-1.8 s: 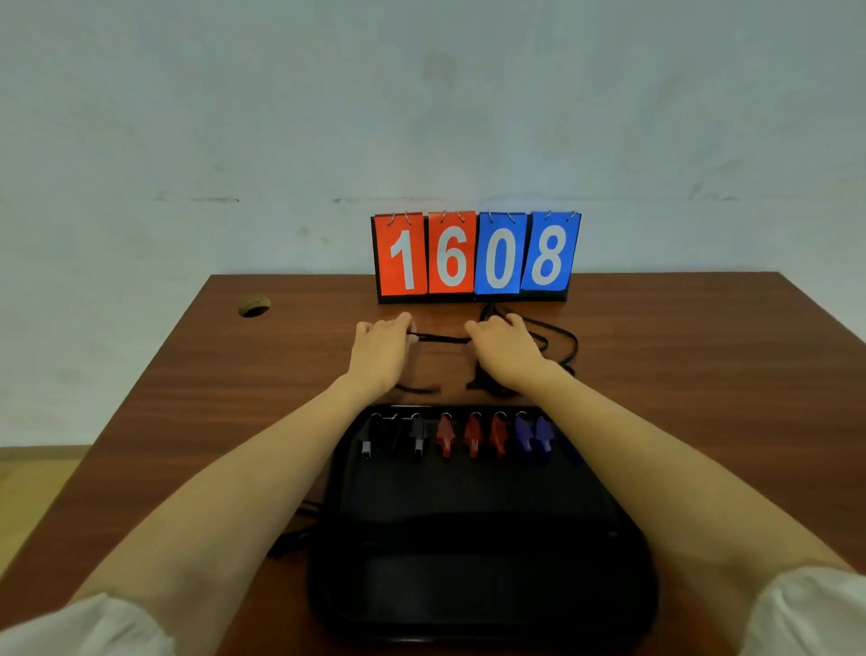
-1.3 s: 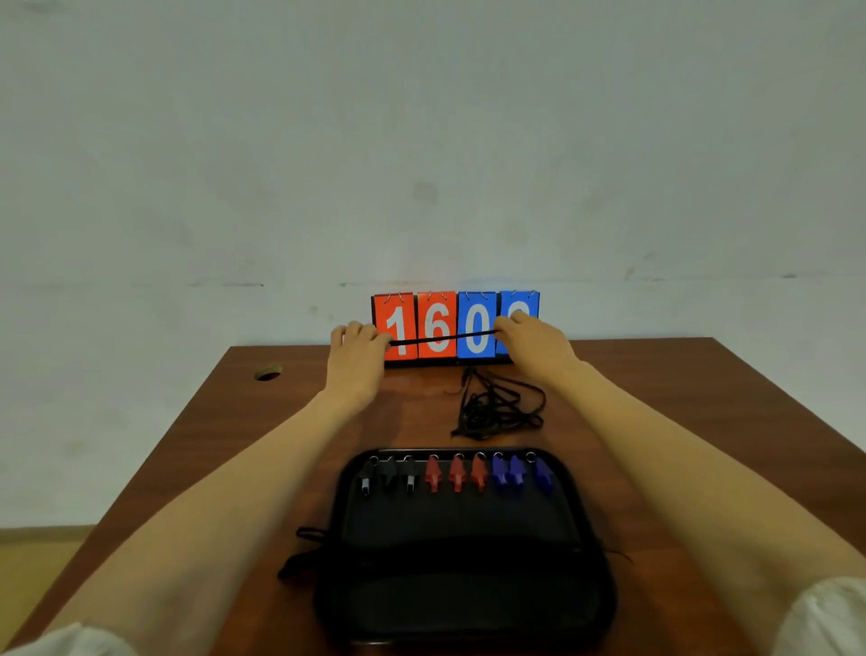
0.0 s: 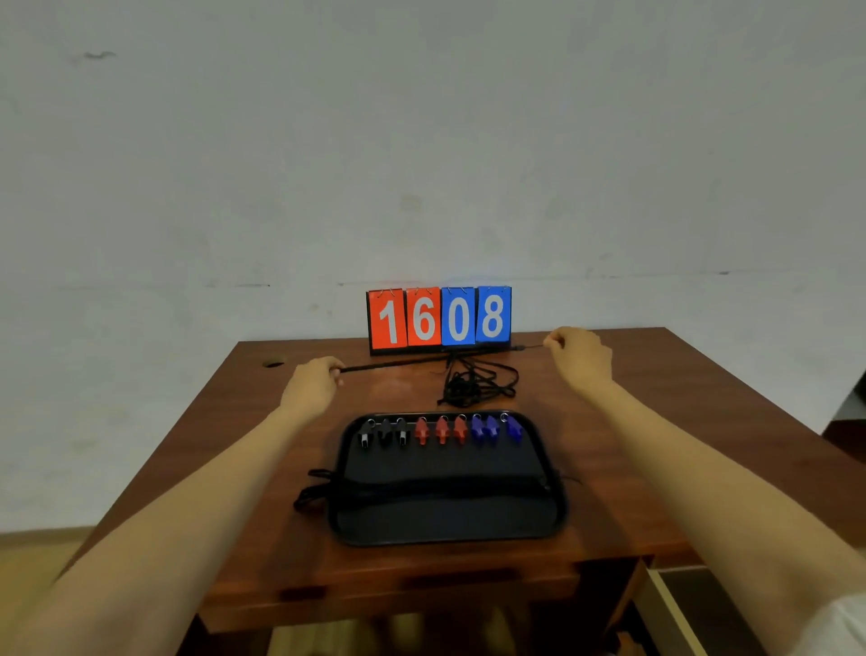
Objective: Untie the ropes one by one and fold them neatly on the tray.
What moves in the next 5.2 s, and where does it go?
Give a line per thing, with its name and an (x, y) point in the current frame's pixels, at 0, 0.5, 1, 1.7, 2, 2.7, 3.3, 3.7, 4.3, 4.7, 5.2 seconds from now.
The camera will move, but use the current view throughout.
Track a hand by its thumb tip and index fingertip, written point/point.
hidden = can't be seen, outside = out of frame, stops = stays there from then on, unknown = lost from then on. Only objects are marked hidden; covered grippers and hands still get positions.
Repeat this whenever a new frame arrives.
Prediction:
black lanyard rope: (422, 360) (434, 452) (446, 483) (446, 485) (446, 483) (450, 482) hidden hidden hidden hidden hidden
black lanyard rope: hidden hidden hidden hidden hidden hidden (461, 370) (451, 379) (451, 375) (447, 294) (421, 260)
left hand: (331, 368)/(341, 370) (336, 446)/(342, 450) (339, 483)/(345, 491) (348, 487)/(345, 483) (376, 497)/(374, 466) (411, 484)/(413, 447) (433, 369)/(430, 365) (435, 373)/(434, 370) (433, 363)/(424, 354) (455, 295)/(458, 307) (384, 262)/(387, 267)
right hand: (555, 337)/(547, 345) (566, 439)/(566, 451) (566, 481)/(577, 491) (572, 483)/(572, 486) (543, 491)/(534, 466) (521, 476)/(510, 452) (471, 357)/(465, 353) (446, 372)/(439, 368) (443, 343)/(440, 341) (460, 267)/(461, 268) (517, 227)/(518, 233)

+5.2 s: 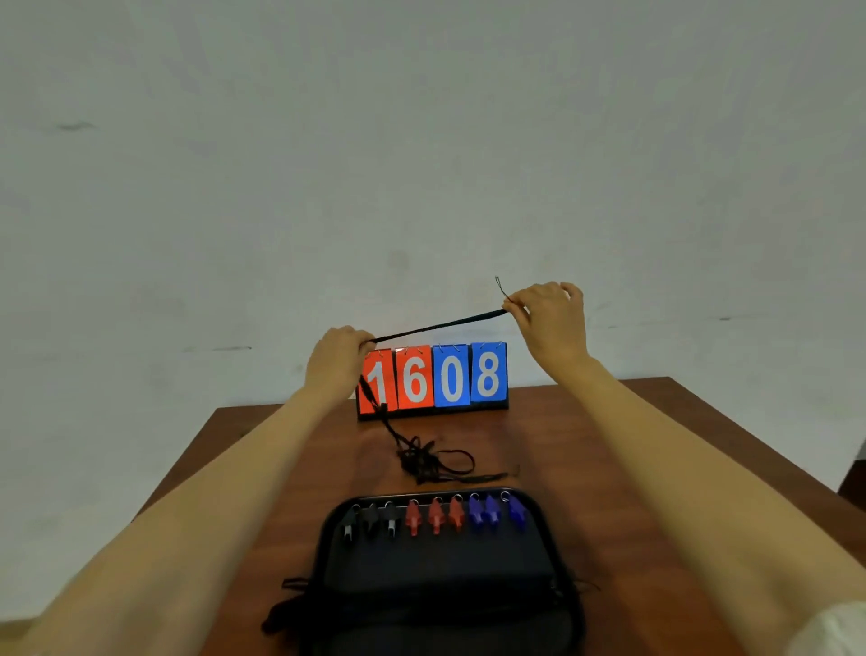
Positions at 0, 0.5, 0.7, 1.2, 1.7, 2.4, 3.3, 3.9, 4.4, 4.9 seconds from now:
black lanyard rope: (406, 333) (406, 391) (414, 411) (429, 365) (479, 345) (450, 421) (440, 575) (445, 597) stops
left hand: (367, 336)/(371, 339) (339, 395)/(338, 406) (379, 385)/(382, 388) (406, 395)/(402, 403) (377, 396)/(371, 390) (414, 397)/(416, 403) (343, 569)/(338, 575) (335, 592)/(336, 594) (344, 607)/(349, 590) (376, 628)/(380, 581)
right hand: (509, 297)/(510, 302) (516, 362)/(511, 378) (463, 375)/(453, 367) (437, 364)/(438, 377) (498, 334)/(493, 349) (463, 386)/(470, 397) (560, 550)/(577, 563) (568, 587)/(587, 594) (558, 603)/(560, 571) (540, 613)/(526, 580)

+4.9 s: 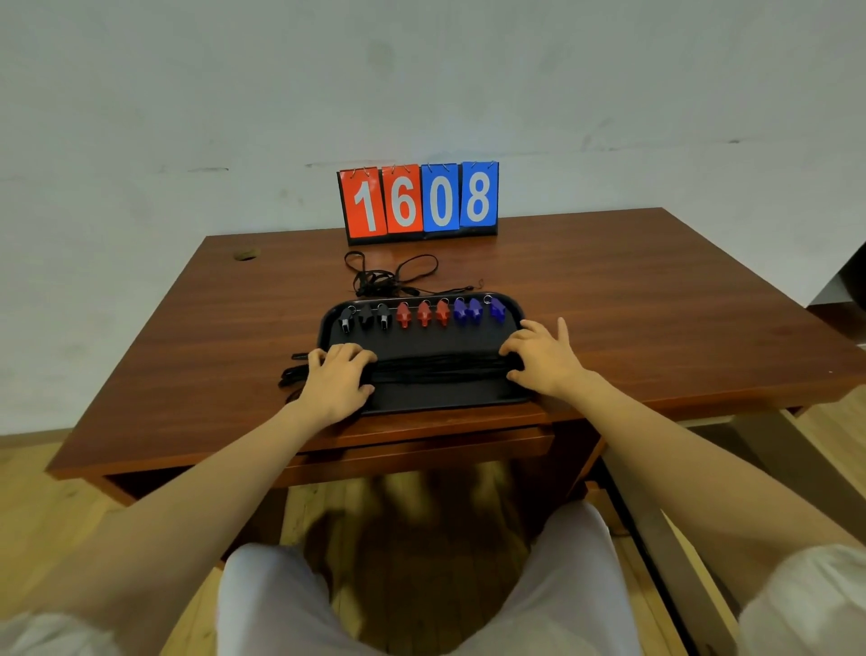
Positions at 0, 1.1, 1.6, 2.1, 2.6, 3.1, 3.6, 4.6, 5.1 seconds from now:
black lanyard rope: (406, 288) (421, 293) (435, 259) (423, 152) (424, 105) (426, 163) (420, 198) (427, 143) (459, 140)
black lanyard rope: hidden hidden hidden (405, 236) (371, 220) (360, 231) (373, 230) (397, 204) (392, 186)
left hand: (373, 381)/(375, 352) (393, 285)/(387, 275) (432, 259)/(423, 237) (403, 167)/(410, 177) (384, 124)/(385, 134) (370, 185)/(368, 183) (388, 161)/(391, 166) (400, 175)/(397, 166) (371, 200)/(367, 196)
right hand: (509, 372)/(500, 352) (465, 287)/(462, 284) (454, 245)/(456, 248) (462, 117)/(460, 124) (504, 55)/(503, 66) (522, 117)/(527, 128) (459, 160)/(459, 145) (440, 133)/(434, 148) (483, 126)/(475, 141)

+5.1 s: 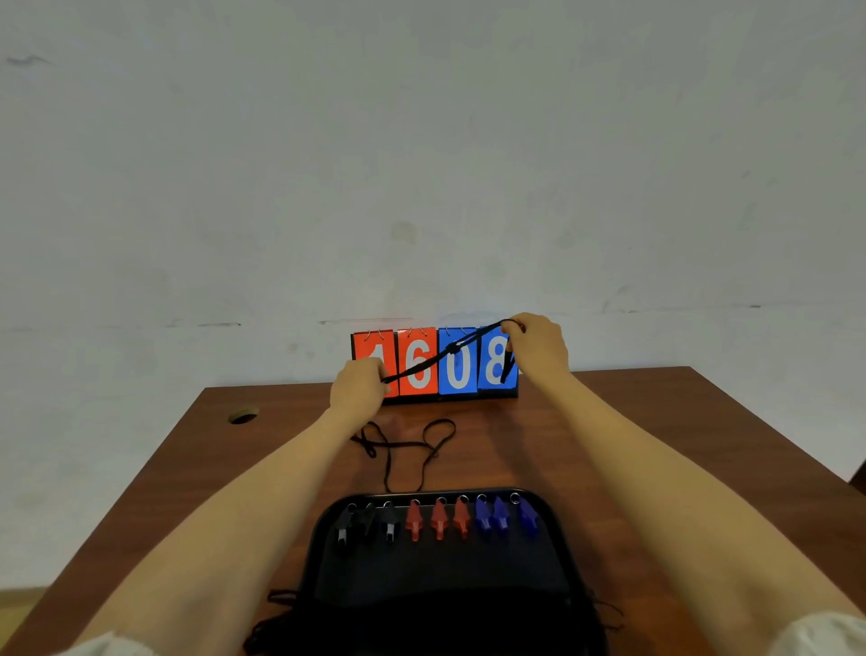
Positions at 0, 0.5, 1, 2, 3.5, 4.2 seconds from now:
black lanyard rope: (484, 330) (469, 380) (513, 408) (483, 339) (427, 564) (443, 629)
black lanyard rope: (409, 372) (450, 341) (394, 365) (400, 444) (383, 479) (383, 479)
left hand: (385, 387)/(381, 380) (444, 332)/(453, 334) (370, 342)/(385, 345) (409, 408)/(396, 387) (307, 573)/(301, 570) (288, 632)/(303, 634)
right hand: (511, 320)/(501, 332) (478, 384)/(489, 401) (534, 406)/(533, 413) (496, 335)/(496, 350) (585, 540)/(581, 553) (602, 626)/(597, 635)

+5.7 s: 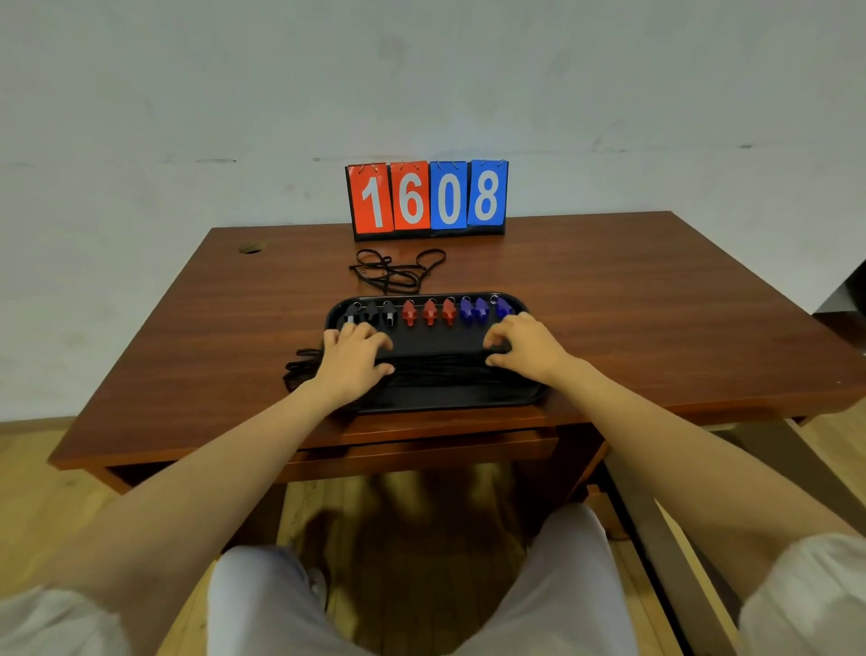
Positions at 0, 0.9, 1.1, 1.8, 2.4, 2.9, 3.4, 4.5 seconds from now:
black lanyard rope: (383, 272) (382, 278) (382, 280) (367, 265) (407, 183) (397, 144) (398, 254) (432, 385)
left hand: (394, 363)/(390, 342) (365, 263)/(349, 273) (366, 268)/(344, 271) (352, 250)/(349, 257) (415, 174)/(414, 180) (346, 168)/(347, 182) (320, 259)/(317, 270) (332, 387)/(328, 383)
right hand: (486, 358)/(486, 344) (404, 265)/(400, 265) (408, 271)/(409, 265) (375, 255)/(378, 264) (425, 128)/(427, 137) (506, 89)/(497, 95) (511, 231)/(508, 240) (549, 379)/(555, 385)

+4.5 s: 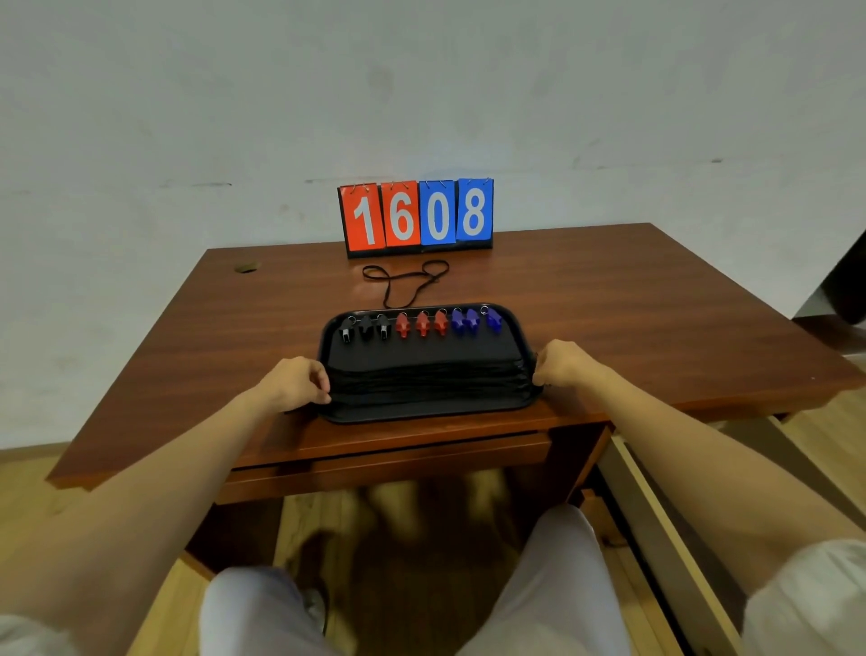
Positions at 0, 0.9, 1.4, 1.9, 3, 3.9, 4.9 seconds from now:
black lanyard rope: (407, 276) (407, 276) (407, 276) (408, 267) (403, 258) (388, 221) (422, 379)
left hand: (328, 398)/(325, 394) (362, 395)/(356, 383) (379, 311)/(380, 298) (392, 273)/(387, 272) (409, 236)/(394, 219) (338, 223)/(347, 236) (326, 381)/(327, 389)
right hand: (538, 383)/(544, 389) (513, 375)/(509, 361) (453, 293)/(445, 269) (438, 266)/(436, 260) (403, 214)/(399, 214) (483, 192)/(487, 191) (530, 365)/(551, 367)

